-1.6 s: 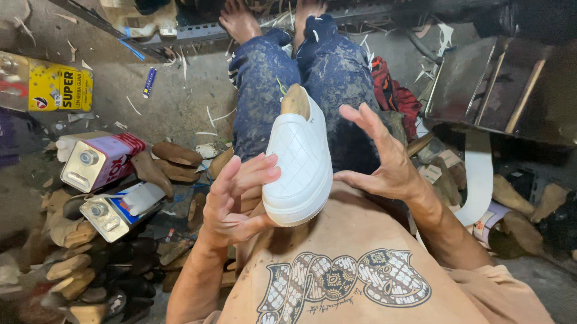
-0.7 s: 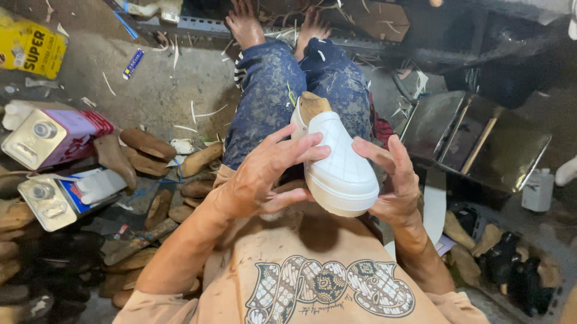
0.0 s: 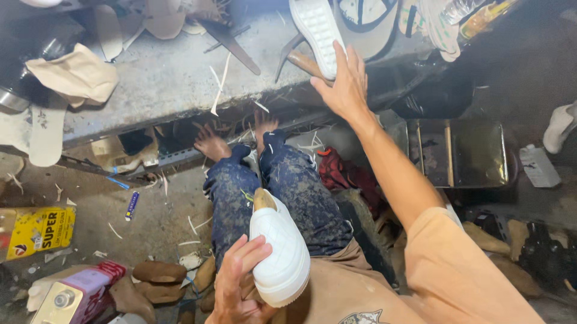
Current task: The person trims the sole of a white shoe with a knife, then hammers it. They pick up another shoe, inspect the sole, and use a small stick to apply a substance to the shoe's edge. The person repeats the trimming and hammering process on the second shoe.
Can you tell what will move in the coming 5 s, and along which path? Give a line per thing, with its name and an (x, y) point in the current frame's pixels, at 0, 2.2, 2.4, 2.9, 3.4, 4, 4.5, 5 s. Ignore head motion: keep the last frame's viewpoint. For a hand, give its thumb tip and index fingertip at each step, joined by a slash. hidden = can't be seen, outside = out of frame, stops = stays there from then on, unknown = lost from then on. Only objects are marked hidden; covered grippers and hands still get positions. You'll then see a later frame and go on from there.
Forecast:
white quilted slip-on shoe on a wooden last: (277, 243) (274, 235) (276, 230) (270, 229) (274, 247) (262, 251) (264, 249) (251, 250)
white rubber sole with grid interior: (284, 294) hidden hidden (288, 275) (291, 300) (279, 305) (277, 307) (260, 308)
white rubber sole with grid interior: (319, 29) (210, 61) (210, 61) hidden hidden hidden hidden hidden
thin yellow stick: hidden hidden hidden (386, 101) (371, 312) (336, 310) (325, 307) (312, 286)
left hand: (289, 304)/(233, 268) (260, 280)/(264, 258) (240, 264)/(263, 249) (283, 281)/(271, 243) (294, 311)/(273, 270) (289, 314)/(244, 282) (282, 318)/(256, 278) (269, 322)/(221, 290)
right hand: (315, 86)/(337, 47) (378, 26)/(379, 25) (380, 28)/(380, 19) (378, 122)/(376, 117) (367, 323)/(349, 305) (327, 320)/(315, 307) (316, 316)/(304, 307) (304, 290)/(292, 291)

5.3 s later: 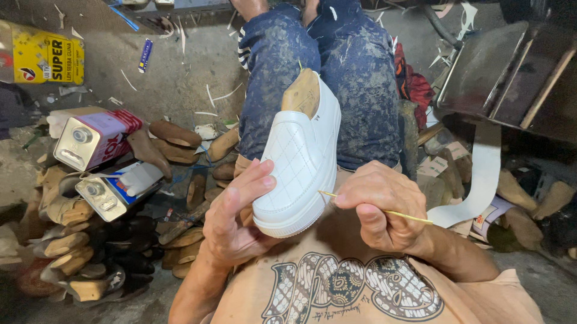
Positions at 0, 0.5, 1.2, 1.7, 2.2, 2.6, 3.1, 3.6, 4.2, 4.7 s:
white quilted slip-on shoe on a wooden last: (298, 151) (290, 146) (284, 145) (271, 140) (266, 140) (265, 139) (264, 137) (264, 134) (298, 149) (272, 193)
white rubber sole with grid interior: (311, 207) (311, 185) (304, 178) (285, 170) (280, 168) (278, 165) (275, 164) (274, 160) (311, 196) (289, 245)
thin yellow stick: (375, 208) (368, 162) (356, 159) (348, 132) (350, 125) (354, 118) (347, 123) (363, 98) (385, 168) (347, 192)
left hand: (294, 237)/(229, 200) (285, 228)/(210, 194) (272, 228)/(197, 190) (250, 207)/(216, 183) (246, 205)/(212, 183) (240, 203)/(210, 182) (237, 198)/(207, 180) (232, 193)/(206, 174) (286, 177)/(251, 128) (282, 266)/(245, 195)
right hand: (368, 208)/(345, 203) (362, 165)/(343, 170) (351, 158)/(330, 165) (341, 133)/(321, 140) (341, 124)/(324, 130) (348, 116)/(329, 123) (339, 118)/(322, 128) (359, 100)/(339, 90) (348, 218)/(376, 157) (322, 237)/(321, 175)

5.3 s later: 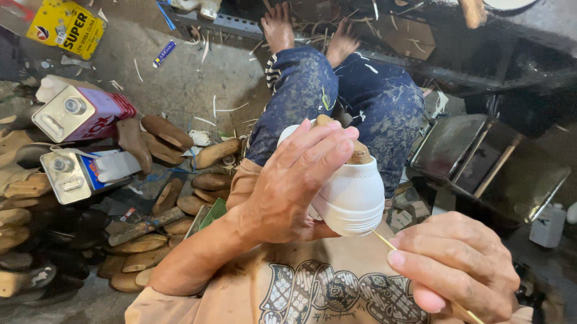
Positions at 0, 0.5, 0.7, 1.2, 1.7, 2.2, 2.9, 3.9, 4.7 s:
white quilted slip-on shoe on a wooden last: (341, 178) (338, 178) (330, 176) (282, 171) (262, 172) (326, 141) (332, 142) (331, 146) (329, 148)
white rubber sole with grid interior: (347, 221) (343, 223) (333, 221) (297, 204) (280, 192) (338, 164) (339, 161) (340, 164) (336, 168)
thin yellow stick: (429, 278) (420, 260) (403, 248) (363, 191) (335, 158) (457, 149) (377, 139) (433, 129) (477, 114)
left hand: (351, 231)/(348, 155) (348, 233)/(346, 158) (337, 231)/(326, 152) (284, 239)/(257, 179) (259, 241)/(212, 192) (287, 195)/(265, 148) (296, 185)/(285, 145) (296, 187)/(287, 154) (291, 188)/(281, 151)
right hand: (419, 297)/(398, 261) (410, 270)/(388, 239) (394, 270)/(370, 240) (352, 225)/(322, 221) (319, 182)/(300, 184) (451, 166)/(430, 157) (366, 172)/(350, 165) (411, 158)/(391, 156) (439, 146)/(413, 146)

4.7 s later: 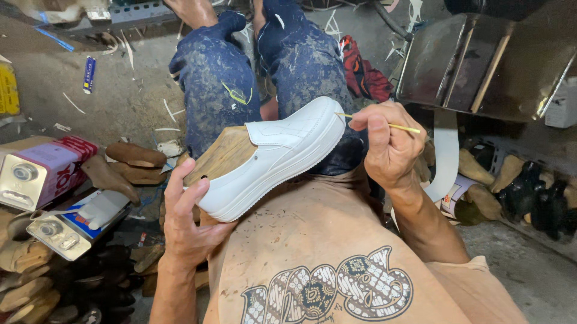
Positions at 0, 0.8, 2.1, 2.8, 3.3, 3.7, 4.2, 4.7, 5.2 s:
white quilted slip-on shoe on a wooden last: (266, 153) (269, 153) (281, 208) (217, 228) (229, 195) (228, 192) (226, 207) (283, 135) (315, 100)
white rubber sole with grid interior: (282, 173) (281, 172) (303, 253) (191, 272) (201, 215) (197, 212) (202, 237) (170, 207) (264, 189)
thin yellow stick: (379, 123) (376, 90) (352, 204) (393, 95) outside outside stops
left hand: (242, 210)/(205, 186) (238, 208)/(204, 186) (309, 278)/(236, 239) (114, 247)/(112, 170) (140, 168)/(194, 135) (129, 197)/(163, 126) (135, 200)/(154, 139) (58, 216)/(100, 153) (207, 219)/(143, 181)
right hand: (378, 126)/(353, 129) (383, 82)/(362, 97) (327, 259)/(327, 218) (360, 144)/(382, 82) outside (275, 213)/(248, 141) (270, 228)/(248, 192) (319, 160)/(276, 160) (352, 128)/(327, 129)

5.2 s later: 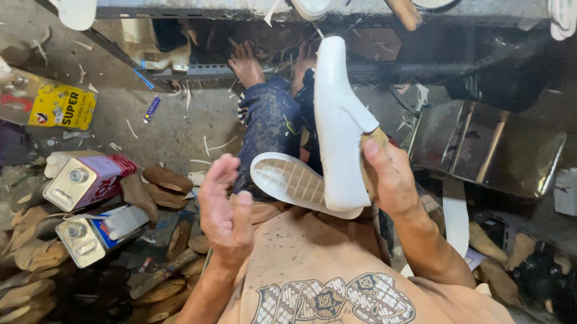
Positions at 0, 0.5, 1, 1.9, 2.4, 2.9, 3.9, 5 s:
white quilted slip-on shoe on a wooden last: (344, 126) (250, 136) (249, 135) (166, 134) outside hidden hidden outside
white rubber sole with grid interior: (299, 184) (305, 185) (316, 188) (319, 175) (312, 165) (308, 139) outside outside
white rubber sole with grid interior: (311, 7) (311, 7) (311, 7) (311, 7) (311, 7) (311, 7) (311, 7) outside
left hand: (255, 200)/(218, 164) (238, 174)/(225, 137) (227, 176)/(231, 133) (181, 182)/(149, 135) outside outside (238, 160)/(226, 138) outside
right hand: (369, 145)/(350, 149) (306, 207)/(307, 160) (328, 217)/(324, 171) (334, 200)/(337, 160) (340, 175)/(338, 150) (322, 174)/(338, 127) outside outside

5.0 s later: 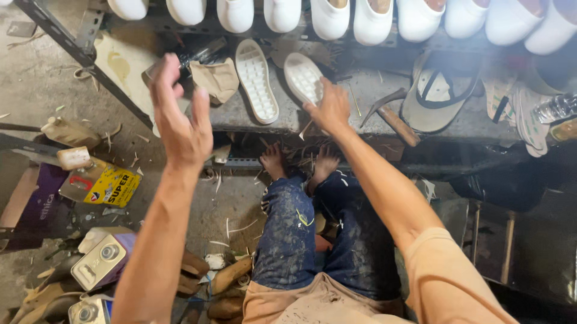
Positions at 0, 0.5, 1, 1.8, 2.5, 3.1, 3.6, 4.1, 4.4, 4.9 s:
white rubber sole with grid interior: (308, 83) (309, 99) (309, 99) hidden hidden hidden hidden hidden hidden hidden
plain white shoe on a wooden last: (187, 10) outside (240, 216) (327, 255) (327, 245) (327, 240) (330, 245) (328, 252) (329, 256) (328, 258)
flat steel knife: hidden (328, 76) (339, 134) (359, 249) (348, 245) (348, 243) (345, 222) (342, 225) (341, 223) (344, 229)
left hand: (202, 92)/(176, 64) outside (229, 204)/(238, 193) (335, 247)/(329, 216) (304, 224)/(330, 212) (308, 224)/(336, 213) (310, 228)/(339, 218) (306, 231)/(338, 223) (308, 234)/(341, 229) (301, 234)/(343, 230)
right hand: (305, 112)/(322, 84) (332, 92)/(340, 81) (344, 95)/(346, 93) (362, 258)/(358, 261) (350, 253)/(349, 261) (349, 248)/(351, 252) (348, 238)/(356, 242) (347, 235)/(356, 235) (349, 231)/(356, 229) (351, 236)/(358, 232)

